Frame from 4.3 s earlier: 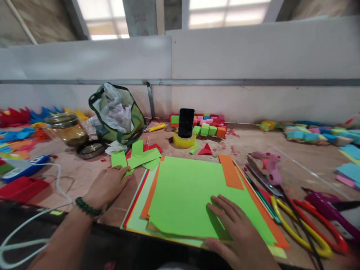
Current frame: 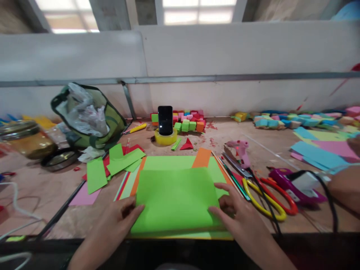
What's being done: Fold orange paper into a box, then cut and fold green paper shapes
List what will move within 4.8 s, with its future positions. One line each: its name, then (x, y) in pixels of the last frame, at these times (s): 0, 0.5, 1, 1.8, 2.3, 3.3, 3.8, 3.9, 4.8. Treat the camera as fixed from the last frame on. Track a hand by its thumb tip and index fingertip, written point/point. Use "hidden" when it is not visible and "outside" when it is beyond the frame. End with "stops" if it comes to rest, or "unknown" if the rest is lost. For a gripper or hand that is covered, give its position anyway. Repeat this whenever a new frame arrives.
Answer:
large green paper sheet: (177, 201) (176, 200) (180, 195) (187, 185) (186, 189) (190, 191) (189, 189) (188, 189) (192, 190)
left hand: (144, 205)/(132, 221) (146, 205)/(136, 215) (151, 185)/(148, 159) (160, 162)/(163, 162) (162, 167)/(163, 167) (161, 164)/(157, 167) stops
right hand: (212, 204)/(214, 188) (199, 192)/(205, 170) (198, 189)/(198, 185) (208, 178)/(207, 173) (214, 173)/(213, 169) (219, 172)/(219, 170) (221, 170)/(221, 172) stops

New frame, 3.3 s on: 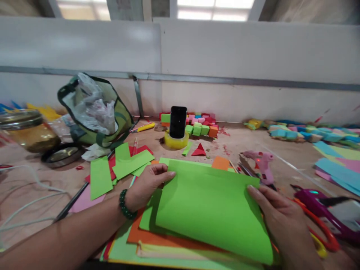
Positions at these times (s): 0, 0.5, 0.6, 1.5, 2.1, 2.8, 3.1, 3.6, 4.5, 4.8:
large green paper sheet: (211, 210) (210, 208) (210, 208) (214, 210) (211, 210) (211, 211) (211, 210) (199, 212) (202, 214) (208, 219)
left hand: (178, 174)/(172, 177) (178, 174)/(170, 177) (179, 175)/(169, 178) (179, 175)/(170, 176) (178, 175)/(169, 178) (177, 175)/(168, 178) (177, 175)/(167, 178) (167, 183)/(164, 186) (194, 197)/(187, 195) (209, 212)/(202, 201)
right hand: (246, 190)/(243, 187) (251, 189)/(248, 190) (250, 190)/(247, 191) (251, 189)/(249, 189) (253, 188)/(249, 192) (249, 190)/(247, 192) (246, 189)/(244, 192) (226, 191)/(231, 201) stops

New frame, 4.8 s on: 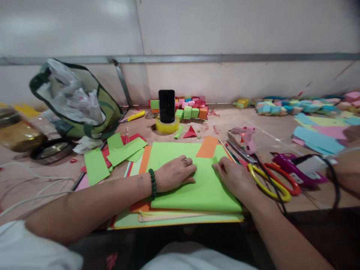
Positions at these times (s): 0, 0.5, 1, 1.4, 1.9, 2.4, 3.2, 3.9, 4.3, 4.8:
large green paper sheet: (200, 187) (201, 189) (193, 189) (192, 192) (199, 190) (199, 191) (194, 181) (190, 185) (190, 182) (190, 173)
left hand: (199, 181)/(193, 174) (199, 195)/(211, 177) (198, 191)/(211, 178) (197, 194)/(211, 177) (197, 211)/(211, 174) unknown
right hand: (216, 165)/(220, 170) (219, 165)/(218, 155) (212, 205)/(201, 212) (213, 197)/(197, 193) (212, 179)/(210, 176) (214, 172)/(211, 178) (213, 171)/(217, 181) (214, 171)/(217, 177) (214, 171)/(218, 177) (223, 164)/(216, 169)

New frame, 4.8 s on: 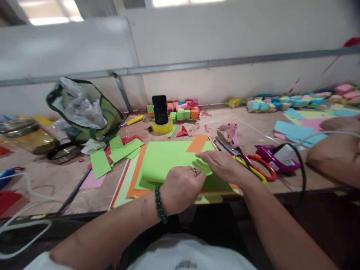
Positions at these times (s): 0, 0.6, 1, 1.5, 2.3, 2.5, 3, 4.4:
large green paper sheet: (175, 164) (179, 160) (179, 153) (174, 167) (174, 165) (174, 164) (173, 167) (179, 164)
left hand: (200, 178)/(198, 185) (182, 174)/(186, 167) (135, 178)/(147, 171) (165, 202)/(167, 172) (164, 212)/(170, 183) (164, 207)/(170, 183) (152, 213)/(150, 188) (168, 181)/(169, 166)
right hand: (203, 155)/(200, 161) (214, 169)/(207, 174) (218, 174)/(213, 177) (196, 180)/(189, 170) (184, 193)/(177, 183) (176, 196)/(172, 185) (203, 190)/(195, 185) (200, 170)/(199, 156)

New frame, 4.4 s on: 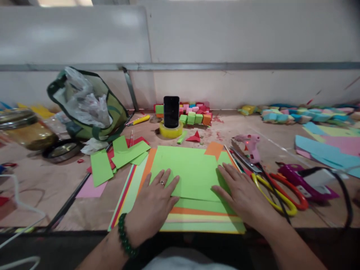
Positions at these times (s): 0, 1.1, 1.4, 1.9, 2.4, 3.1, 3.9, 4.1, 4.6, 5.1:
large green paper sheet: (190, 177) (185, 176) (189, 177) (193, 176) (191, 175) (200, 186) (201, 186) (201, 186) (204, 189) (207, 193)
green utility knife: (235, 162) (235, 162) (235, 162) (247, 170) (277, 172) (291, 241) (292, 243) (295, 244) (297, 248) (300, 254)
left hand: (179, 198)/(180, 179) (183, 245)/(179, 202) (174, 236)/(170, 202) (193, 181)/(192, 157) (195, 169)/(188, 158) (210, 179)/(211, 161) unknown
right hand: (215, 187)/(213, 170) (210, 216)/(200, 205) (248, 215)/(238, 212) (245, 178)/(248, 179) (273, 186)/(272, 187) (279, 238)/(274, 233) (281, 241)/(274, 236) (282, 241)/(274, 235) (284, 247)/(277, 240) (283, 249)/(277, 242)

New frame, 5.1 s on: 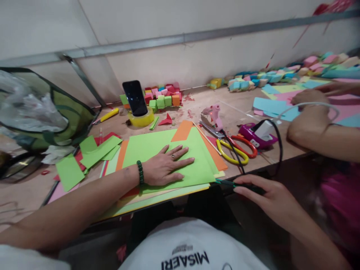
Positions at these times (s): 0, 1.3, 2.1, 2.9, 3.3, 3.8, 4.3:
green utility knife: (237, 186) (224, 190) (240, 183) (237, 173) (240, 179) (219, 190) (217, 191)
right hand: (236, 188)/(234, 185) (232, 194)/(232, 191) (240, 185)/(241, 182) (243, 179)/(245, 176) (238, 180)/(239, 178) (219, 192)/(218, 189) (219, 193)/(219, 190)

